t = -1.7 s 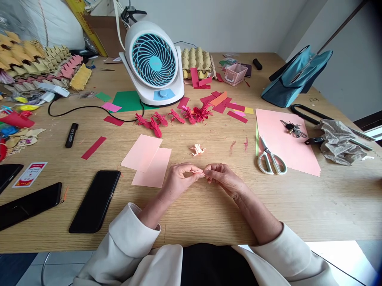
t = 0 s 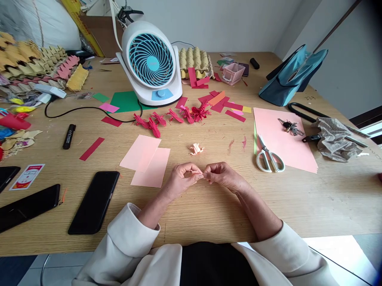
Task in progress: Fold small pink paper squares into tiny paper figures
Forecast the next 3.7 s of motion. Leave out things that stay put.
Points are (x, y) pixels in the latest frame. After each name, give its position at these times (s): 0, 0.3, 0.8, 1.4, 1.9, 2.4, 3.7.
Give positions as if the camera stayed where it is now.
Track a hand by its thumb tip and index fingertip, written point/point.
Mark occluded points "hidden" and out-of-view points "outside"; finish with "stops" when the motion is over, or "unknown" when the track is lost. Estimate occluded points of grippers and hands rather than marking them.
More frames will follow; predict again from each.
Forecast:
right hand: (201, 176)/(206, 180) (201, 175)/(202, 178) (200, 176)/(202, 179) (202, 173)/(203, 179) (203, 175)/(204, 180) (205, 167)/(207, 171) (205, 170)/(205, 174)

